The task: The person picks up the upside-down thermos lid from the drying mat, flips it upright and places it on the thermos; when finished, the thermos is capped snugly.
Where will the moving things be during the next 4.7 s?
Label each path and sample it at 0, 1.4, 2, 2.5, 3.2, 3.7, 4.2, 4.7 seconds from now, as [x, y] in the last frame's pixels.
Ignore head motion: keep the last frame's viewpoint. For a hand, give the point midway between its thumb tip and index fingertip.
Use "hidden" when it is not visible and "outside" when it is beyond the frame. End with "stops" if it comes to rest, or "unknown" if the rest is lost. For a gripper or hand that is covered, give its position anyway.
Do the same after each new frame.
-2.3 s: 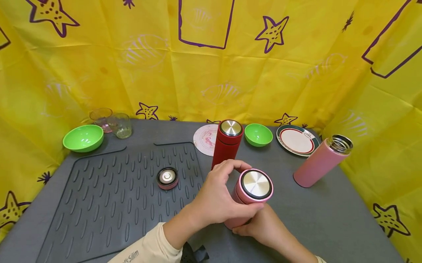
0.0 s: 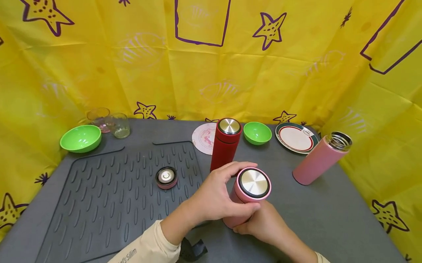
pink thermos: [241, 206] [241, 205] [241, 204] [253, 189] [268, 156] stops
pink thermos lid with steel top: [253, 185] [251, 185] [252, 184] [266, 169] [282, 135] stops
left hand: [257, 188] [255, 187] [254, 186] [200, 191] [170, 179] [164, 177] stops
right hand: [233, 220] [232, 218] [232, 216] [243, 207] [258, 173] [260, 171] [274, 202] [259, 213]

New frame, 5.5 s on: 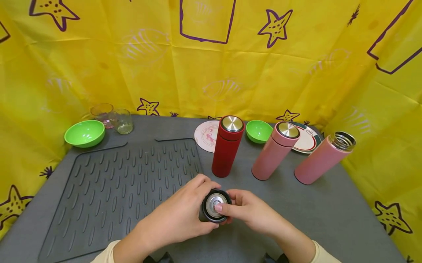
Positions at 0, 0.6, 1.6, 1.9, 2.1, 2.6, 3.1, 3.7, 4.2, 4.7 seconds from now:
pink thermos lid with steel top: [215, 206] [223, 192] [205, 176] [198, 175] [197, 175] [197, 176] [198, 176] [203, 179] [236, 169] [266, 175]
pink thermos: [324, 159] [324, 159] [324, 159] [324, 158] [323, 158] [322, 162] [302, 186] [255, 199] [251, 198] [247, 204]
left hand: [217, 210] [218, 192] [205, 179] [199, 178] [198, 178] [198, 180] [198, 180] [203, 181] [234, 174] [264, 180]
right hand: [214, 211] [222, 193] [341, 163] [317, 167] [312, 171] [309, 177] [286, 201] [243, 211] [238, 211] [239, 211]

